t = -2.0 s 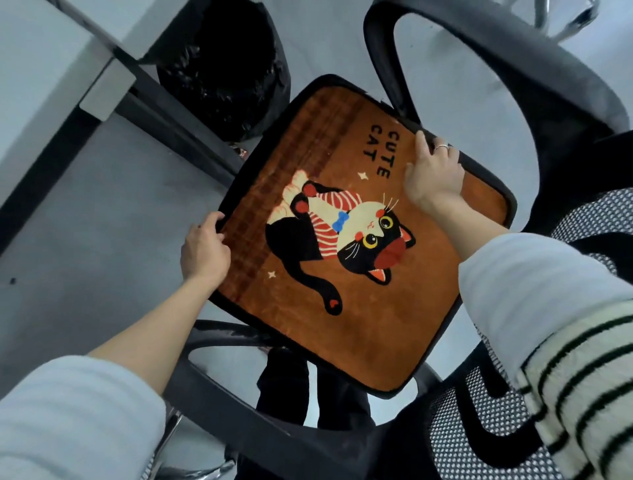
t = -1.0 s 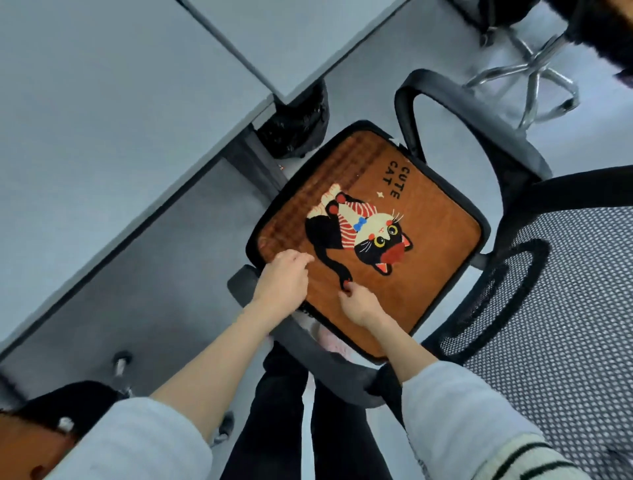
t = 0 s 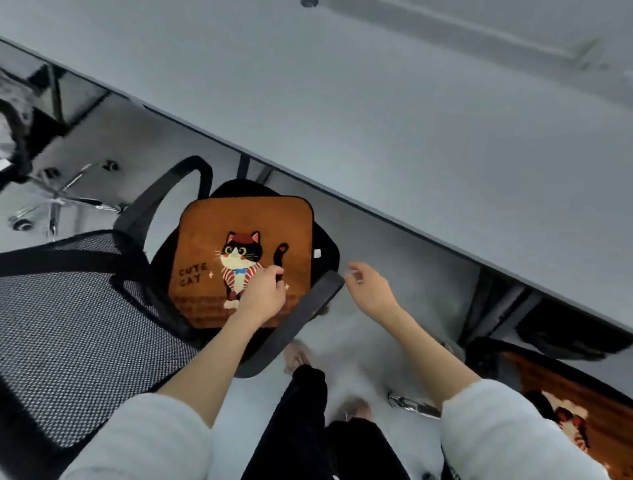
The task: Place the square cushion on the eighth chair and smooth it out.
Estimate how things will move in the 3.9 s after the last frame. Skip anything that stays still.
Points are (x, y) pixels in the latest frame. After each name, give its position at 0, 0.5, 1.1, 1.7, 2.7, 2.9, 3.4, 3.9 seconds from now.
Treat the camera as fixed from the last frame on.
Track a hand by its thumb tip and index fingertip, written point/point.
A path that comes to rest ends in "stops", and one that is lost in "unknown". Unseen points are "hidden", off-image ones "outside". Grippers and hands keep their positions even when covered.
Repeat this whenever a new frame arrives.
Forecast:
brown square cat cushion: (243, 260) (238, 250) (250, 257) (230, 243) (245, 246) (244, 248) (245, 264) (247, 265)
left hand: (280, 280)/(281, 269) (213, 277)/(207, 268) (189, 257)/(178, 250) (221, 260)/(226, 261) (262, 310)/(246, 289) (253, 309)/(252, 303) (254, 325)/(256, 316) (263, 319)/(266, 317)
right hand: (348, 271)/(348, 263) (291, 242)/(301, 238) (297, 239)/(304, 238) (216, 195)/(202, 198) (297, 246)/(321, 227) (314, 243)/(321, 232) (321, 251)/(326, 242) (326, 247)/(329, 240)

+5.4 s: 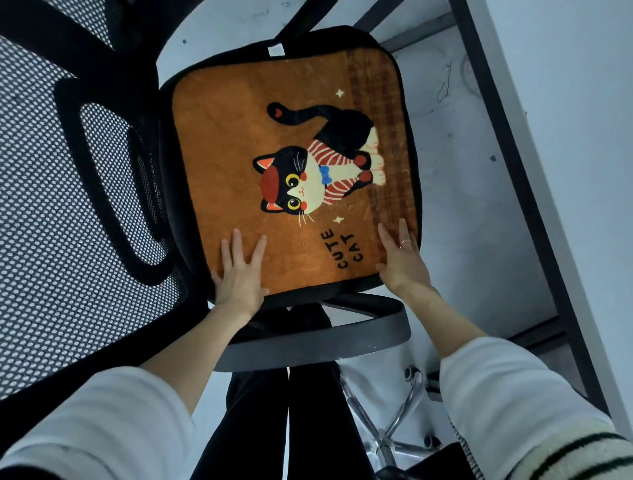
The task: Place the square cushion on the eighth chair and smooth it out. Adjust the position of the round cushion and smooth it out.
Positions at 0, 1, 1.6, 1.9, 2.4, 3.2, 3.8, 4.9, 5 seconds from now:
brown square cat cushion: (295, 174) (339, 173) (339, 173) (339, 173) hidden hidden hidden hidden hidden

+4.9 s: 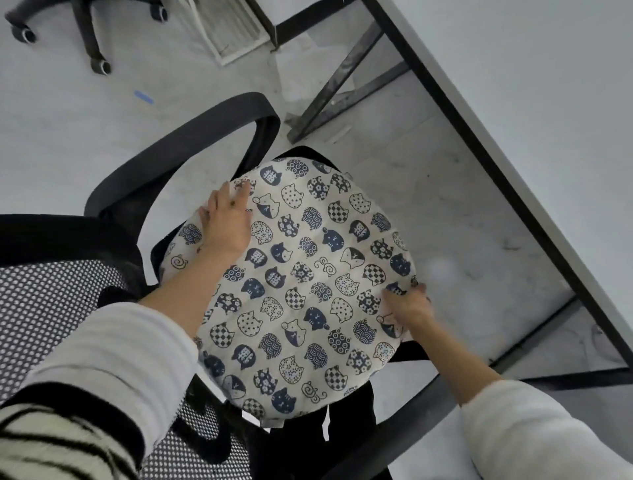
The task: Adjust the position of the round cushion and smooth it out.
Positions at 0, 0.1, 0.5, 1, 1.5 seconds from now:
left hand: (248, 212)/(245, 181) (264, 233)/(255, 201) (288, 301)/(270, 254) (286, 299)/(274, 248) (286, 298)/(277, 248)
right hand: (383, 291)/(410, 291) (383, 272)/(411, 263) (376, 252)/(403, 246) (382, 261)/(407, 256) (384, 265)/(404, 261)

